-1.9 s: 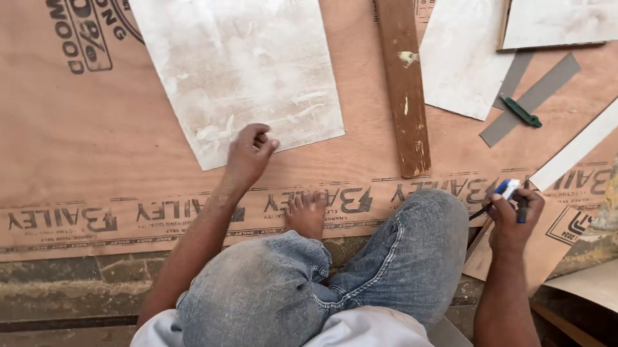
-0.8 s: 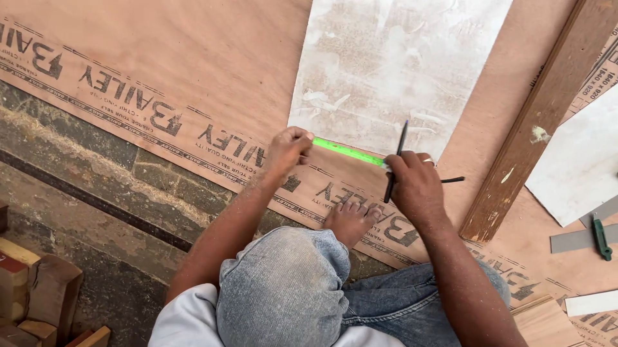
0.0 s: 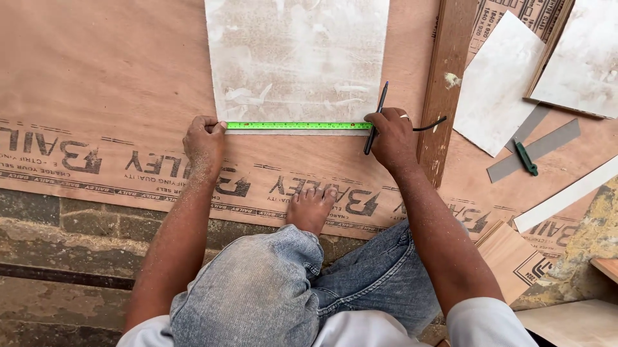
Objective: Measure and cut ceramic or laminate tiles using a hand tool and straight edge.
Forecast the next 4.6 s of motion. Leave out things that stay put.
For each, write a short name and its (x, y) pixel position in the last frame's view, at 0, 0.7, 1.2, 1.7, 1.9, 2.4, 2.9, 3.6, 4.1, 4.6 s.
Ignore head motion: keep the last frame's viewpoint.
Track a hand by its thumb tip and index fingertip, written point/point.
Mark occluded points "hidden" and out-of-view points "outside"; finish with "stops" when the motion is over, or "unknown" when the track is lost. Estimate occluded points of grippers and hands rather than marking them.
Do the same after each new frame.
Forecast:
blue and white tape measure with green tape: (386, 126) (386, 126) (386, 127) (385, 126) (385, 128) (378, 65) (388, 33) (390, 32) (423, 31) (415, 36)
black pen: (377, 118) (379, 131) (379, 130) (378, 124) (377, 123) (377, 58) (383, 28) (386, 22) (393, 19) (398, 36)
left hand: (322, 206)/(331, 188) (321, 207)/(333, 188) (266, 151)/(264, 134) (222, 125)/(216, 126) (224, 126)/(217, 126) (202, 55)/(193, 51) (214, 34)/(205, 28) stops
right hand: (375, 127)/(369, 118) (366, 131)/(364, 127) (367, 130)/(365, 125) (366, 130)/(365, 119) (374, 134)/(369, 123) (375, 71)/(366, 64) (385, 43)/(374, 33) (375, 35)/(371, 18) (396, 31)/(392, 30) (374, 27)/(375, 26)

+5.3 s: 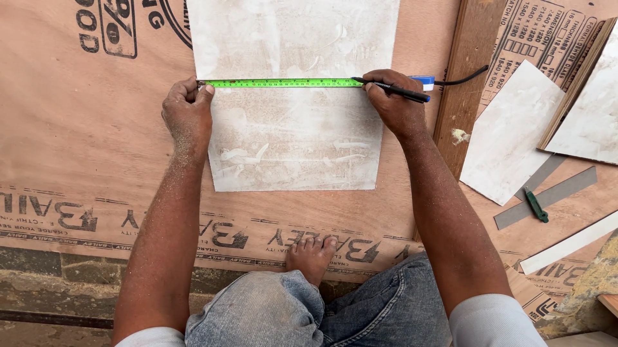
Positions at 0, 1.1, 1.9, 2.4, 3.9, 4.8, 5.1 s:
large white laminate sheet: (294, 83) (290, 79) (237, 130) stops
blue and white tape measure with green tape: (420, 84) (423, 100) (381, 221) (307, 252) (182, 227) (129, 243) (132, 240)
black pen: (391, 90) (418, 100) (406, 218) (333, 249) (314, 197) stops
left hand: (209, 88)/(201, 82) (199, 88)/(204, 83) (317, 188)/(324, 190) (310, 226)/(314, 221) (206, 217)/(204, 216) (118, 218)/(118, 216) (122, 215)/(123, 213)
right hand: (370, 85)/(366, 79) (410, 94)/(414, 85) (378, 207)/(383, 197) (312, 238)/(312, 233) (307, 205)/(307, 182) stops

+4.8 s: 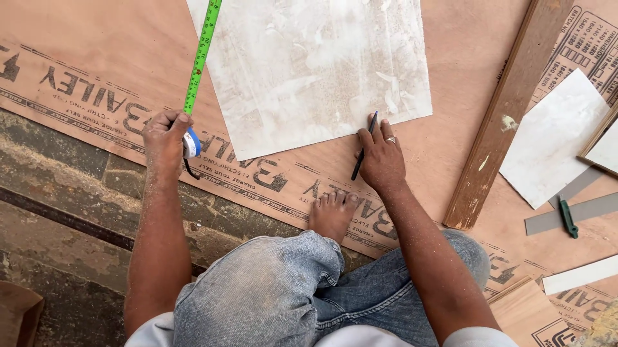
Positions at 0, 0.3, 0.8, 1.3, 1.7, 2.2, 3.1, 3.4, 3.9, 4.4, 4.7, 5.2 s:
blue and white tape measure with green tape: (187, 143) (192, 139) (253, 137) (255, 136) (253, 139) (246, 141) (245, 144) (245, 143) (243, 134) (202, 24) (202, 21) (206, 25)
black pen: (364, 146) (365, 146) (373, 150) (374, 149) (372, 148) (372, 152) (353, 137) (353, 137) (339, 162) stops
left hand: (186, 116)/(186, 114) (192, 113)/(192, 112) (272, 137)/(268, 137) (275, 136)/(270, 135) (274, 137)/(268, 140) (271, 141)/(266, 143) (272, 141)/(267, 143) (272, 142)/(267, 143) (272, 132)/(267, 135) (233, 30)/(228, 30) (232, 31)/(226, 32) (234, 34)/(229, 36)
right hand: (358, 152)/(363, 130) (358, 152)/(363, 131) (365, 154)/(371, 133) (365, 155)/(372, 133) (362, 155)/(369, 132) (354, 140)/(356, 126) (332, 135)/(330, 130) (333, 136)/(332, 132) (332, 155)/(331, 141) (330, 155)/(328, 142) (331, 158)/(329, 144) (332, 157)/(334, 144)

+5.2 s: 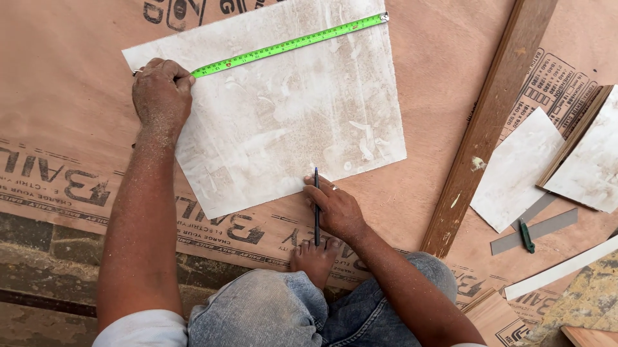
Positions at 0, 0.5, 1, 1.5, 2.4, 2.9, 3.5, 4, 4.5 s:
large white laminate sheet: (278, 106) (278, 106) (278, 106) (278, 106) (278, 106) (278, 106) (291, 77) (311, 92) (348, 73)
blue and white tape measure with green tape: (157, 79) (127, 90) (125, 89) (124, 89) (105, 140) (89, 196) (124, 218) stops
black pen: (317, 206) (310, 81) (298, 73) (299, 71) (387, 201) (376, 223) (410, 234) (444, 277) (444, 277)
long brown wooden straight edge: (485, 127) (485, 127) (485, 127) (485, 127) (485, 127) (485, 127) (485, 127) (444, 140) (454, 155)
left hand: (191, 79)/(186, 81) (193, 81)/(187, 83) (193, 84)/(188, 86) (194, 80)/(187, 83) (146, 96)/(142, 98) (156, 151)/(115, 142) (233, 178)/(256, 153) (256, 180)/(281, 166) (297, 157)/(322, 148)
right hand: (308, 202)/(308, 187) (285, 81)/(277, 73) (273, 75)/(269, 69) (275, 75)/(271, 70) (383, 220)/(386, 217) (373, 244)/(383, 234) (411, 253)/(411, 243) (385, 226)/(424, 214) (384, 251)/(424, 234)

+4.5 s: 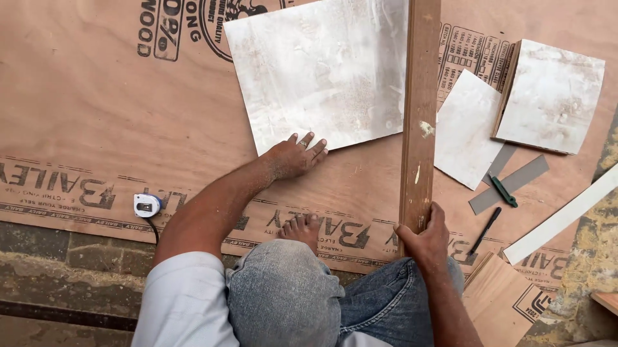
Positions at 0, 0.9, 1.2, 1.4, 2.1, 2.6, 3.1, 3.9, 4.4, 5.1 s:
large white laminate sheet: (323, 75) (379, 104) stops
long brown wooden straight edge: (420, 111) (382, 106) (382, 106) (333, 127) (361, 131) (384, 142) (385, 139) (379, 132) (379, 135) (355, 99)
green hand cutter: (502, 190) (502, 190) (497, 197) (491, 202) (340, 225) (336, 213) (338, 214) (337, 215) (339, 216) (333, 233)
left hand: (304, 161)/(324, 149) (302, 144)/(302, 117) (286, 140)/(281, 114) (292, 126)/(274, 109) (306, 126)/(295, 96) (308, 125)/(297, 94) (305, 129)/(292, 95) (305, 128)/(292, 96) (307, 128)/(296, 98) (301, 144)/(288, 114)
right hand: (398, 225)/(434, 203) (381, 204)/(391, 193) (486, 207)/(496, 196) (484, 213)/(490, 211) (318, 249)/(340, 217) (309, 239)/(340, 208) (311, 241)/(338, 208) (309, 242)/(338, 210) (310, 241)/(338, 210) (306, 259)/(333, 227)

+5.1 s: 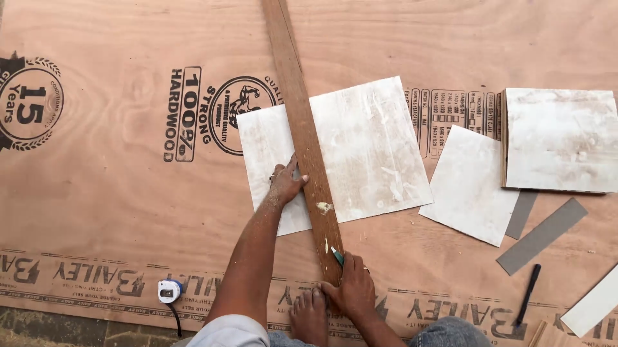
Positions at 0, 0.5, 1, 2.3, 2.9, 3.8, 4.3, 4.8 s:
large white laminate sheet: (335, 154) (335, 154) (335, 154) (335, 154) (335, 154) (335, 154) (335, 154) (344, 130)
long brown wooden straight edge: (305, 135) (313, 144) (313, 161) (320, 170) (311, 147) (317, 140) (324, 149) (314, 83)
green hand cutter: (340, 258) (343, 240) (337, 238) (349, 235) (325, 106) (329, 124) (355, 233) (387, 218)
left hand: (307, 175)/(293, 150) (309, 160)/(296, 132) (305, 158)/(292, 133) (311, 160)/(305, 114) (329, 188)/(313, 130) (334, 181)/(320, 125) (341, 183)/(320, 126) (348, 184)/(325, 128)
right hand: (322, 287)/(347, 252) (326, 267)/(350, 238) (321, 263)/(345, 236) (333, 251)/(355, 229) (327, 117)/(328, 95) (332, 133)/(332, 114) (358, 242)/(357, 218) (425, 171)/(450, 164)

